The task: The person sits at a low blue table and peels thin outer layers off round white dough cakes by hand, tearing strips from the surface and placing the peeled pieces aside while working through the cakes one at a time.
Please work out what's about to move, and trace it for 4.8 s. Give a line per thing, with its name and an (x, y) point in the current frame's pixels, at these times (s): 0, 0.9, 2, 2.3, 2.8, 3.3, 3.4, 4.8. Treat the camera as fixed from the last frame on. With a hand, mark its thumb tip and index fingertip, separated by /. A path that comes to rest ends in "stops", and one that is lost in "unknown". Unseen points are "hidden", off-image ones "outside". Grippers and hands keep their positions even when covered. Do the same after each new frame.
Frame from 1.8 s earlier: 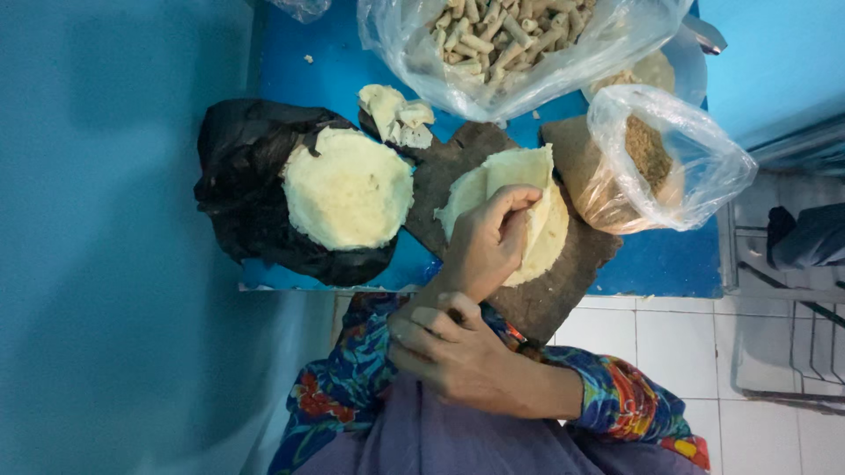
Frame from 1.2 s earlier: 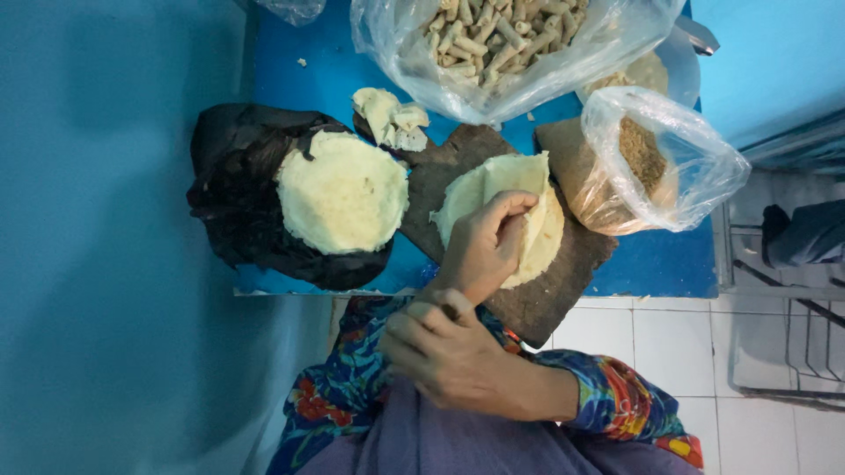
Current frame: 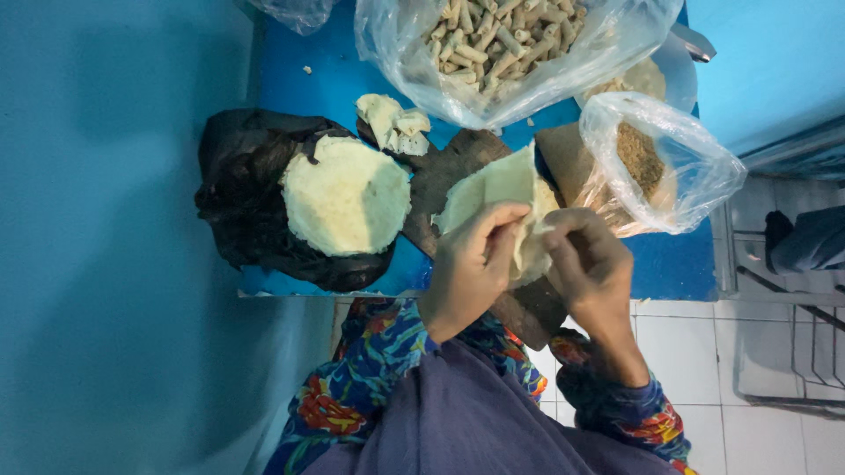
thin round dough sheet: (512, 198) (503, 237) (440, 239) (334, 241) (463, 262) hidden hidden (500, 218)
thin round dough sheet: hidden (533, 235) (573, 227) (573, 228) (505, 229) (505, 228) (524, 185) (524, 185)
left hand: (515, 226)/(523, 209) (501, 229)/(510, 224) (386, 224)/(395, 219) (295, 238)/(307, 210) (476, 274)/(470, 240) (497, 290)/(491, 267) (496, 280)/(493, 264) (488, 239)/(489, 211)
right hand: (548, 236)/(549, 228) (551, 220)/(558, 213) (608, 208)/(601, 198) (589, 218)/(569, 196) (538, 214)/(539, 202) (548, 224)/(564, 180) (550, 232)/(570, 191) (547, 229)/(539, 229)

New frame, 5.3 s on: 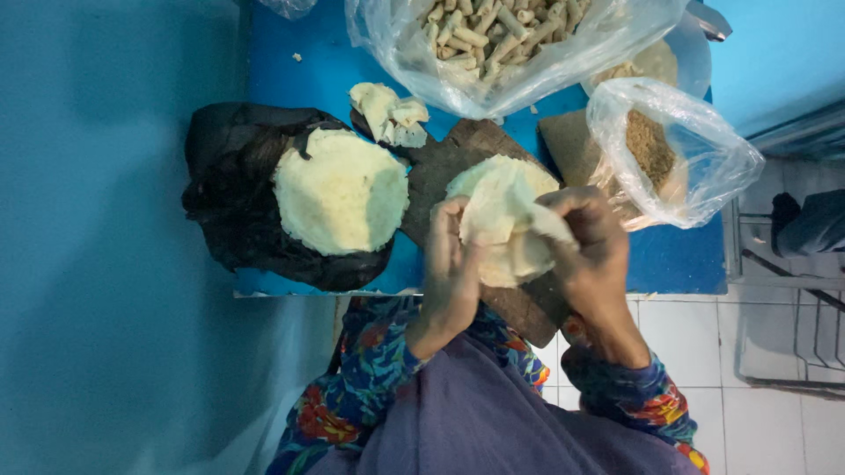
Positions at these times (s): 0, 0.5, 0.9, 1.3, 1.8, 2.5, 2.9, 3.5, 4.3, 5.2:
thin round dough sheet: (494, 218) (456, 229) (375, 224) (405, 258) (428, 287) (465, 278) (487, 272) (527, 198) (509, 217) (513, 202)
thin round dough sheet: (531, 227) (539, 214) (537, 204) (592, 222) (516, 234) (504, 221) (513, 200) (513, 200) hidden hidden
stack of round white dough sheets: (341, 191) (341, 191) (341, 191) (341, 191) (341, 191) (341, 191) (341, 191) (341, 191) (341, 191) (361, 190)
left hand: (481, 233)/(476, 205) (431, 218)/(436, 200) (319, 229)/(322, 194) (418, 221)/(431, 208) (470, 268)/(471, 225) (455, 220)/(447, 190) (501, 242)/(503, 215) (486, 225)/(502, 213) (471, 262)/(484, 244) (353, 177)/(327, 159)
right hand: (542, 223)/(551, 211) (586, 189)/(581, 193) (632, 185)/(637, 187) (645, 196)/(649, 197) (586, 218)/(584, 212) (553, 209)/(563, 180) (500, 285)/(497, 275) (589, 239)/(578, 213) (548, 268)/(539, 242) (530, 270)/(526, 239)

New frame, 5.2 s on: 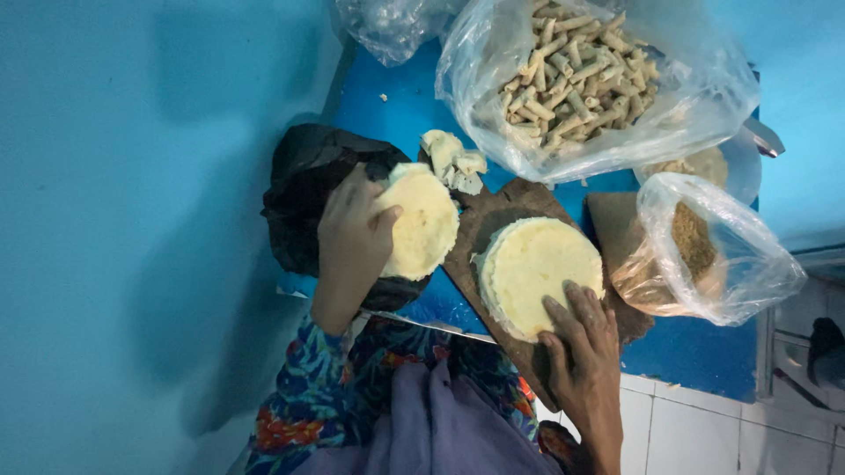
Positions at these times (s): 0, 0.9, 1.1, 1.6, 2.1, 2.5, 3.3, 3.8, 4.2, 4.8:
stack of round white dough sheets: (413, 220) (562, 278) (540, 271) (519, 266) (515, 268) (513, 271) (516, 280) (510, 283) (524, 295) (511, 301)
left hand: (401, 208)/(382, 187) (504, 300)/(522, 280) (496, 286)/(515, 272) (531, 303)/(525, 263) (518, 301)/(514, 276) (519, 297)/(519, 278) (517, 305)/(516, 284) (489, 297)/(481, 271) (511, 306)/(508, 276) (491, 296)/(504, 277)
right hand: (549, 335)/(550, 303) (604, 298)/(610, 256) (603, 292)/(629, 250) (551, 318)/(549, 296) (532, 311)/(535, 292) (544, 305)/(543, 301) (548, 302)/(547, 297) (551, 288)/(560, 282) (563, 286)/(573, 279) (540, 299)/(556, 279)

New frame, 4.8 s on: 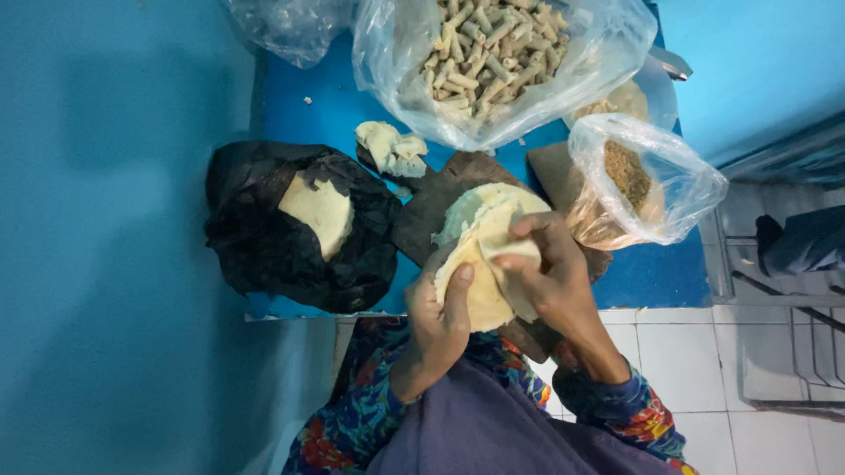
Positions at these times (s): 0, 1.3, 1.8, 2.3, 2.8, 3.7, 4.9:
stack of round white dough sheets: (483, 270) (358, 283) (371, 277) (381, 281) (385, 282) (386, 282) (359, 249)
thin round dough sheet: (512, 253) (513, 229) (514, 249) (502, 249) (503, 252) (505, 252) (500, 240)
left hand: (464, 270)/(472, 249) (307, 282)/(315, 262) (325, 276)/(328, 254) (336, 279)/(343, 257) (343, 281)/(344, 256) (347, 278)/(351, 256) (306, 264)/(315, 234)
right hand: (510, 261)/(520, 239) (567, 228)/(554, 213) (552, 267)/(550, 245) (501, 232)/(482, 209) (495, 228)/(486, 209) (489, 221)/(482, 205) (493, 309)/(485, 272)

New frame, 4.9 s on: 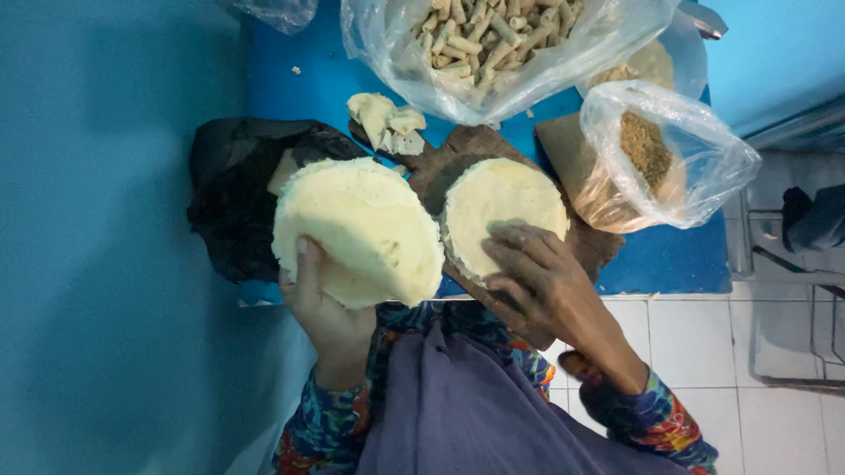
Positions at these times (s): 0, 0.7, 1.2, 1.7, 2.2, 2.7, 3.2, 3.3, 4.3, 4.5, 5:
stack of round white dough sheets: (357, 231) (368, 226) (361, 219) (361, 219) (361, 219) (361, 219) (361, 219) (373, 220) (471, 294) (475, 282) (473, 288)
thin round dough sheet: (506, 219) (504, 214) (530, 204) (524, 262) (505, 225) (506, 198) stops
left hand: (303, 246)/(312, 215) (324, 233)/(321, 209) (483, 229)/(437, 158) (491, 242)/(491, 247) (469, 227)/(456, 222) (475, 237)/(447, 201) (397, 223)/(379, 189) (361, 214)/(325, 180) (468, 258)/(460, 237) (474, 255)/(465, 233) (478, 255)/(469, 229)
right hand: (497, 291)/(490, 252) (521, 233)/(514, 229) (561, 170)/(554, 170) (566, 238)/(564, 220) (523, 187)/(523, 151) (526, 211)/(522, 161) (511, 291)/(502, 241) (506, 293)/(497, 246) (500, 256)/(510, 239) (526, 245)/(528, 234) (517, 254)/(530, 227)

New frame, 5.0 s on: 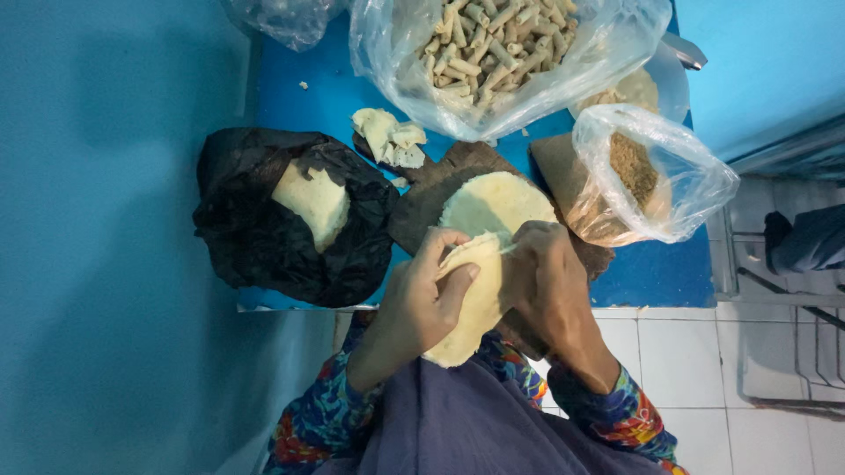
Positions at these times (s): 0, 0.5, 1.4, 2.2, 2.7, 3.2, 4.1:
stack of round white dough sheets: (469, 297) (461, 300) (488, 242) (500, 227) (458, 237) (461, 247) (471, 250)
left hand: (473, 267)/(465, 241) (456, 271)/(451, 247) (432, 241)/(446, 216) (459, 268)/(466, 266) (481, 281)/(485, 267) (480, 280)/(484, 269) (479, 280)/(466, 259)
right hand: (510, 267)/(523, 240) (495, 264)/(494, 252) (520, 206)/(514, 171) (533, 189)/(535, 152) (503, 283)/(516, 260) (505, 269)/(510, 257) (495, 269)/(504, 249)

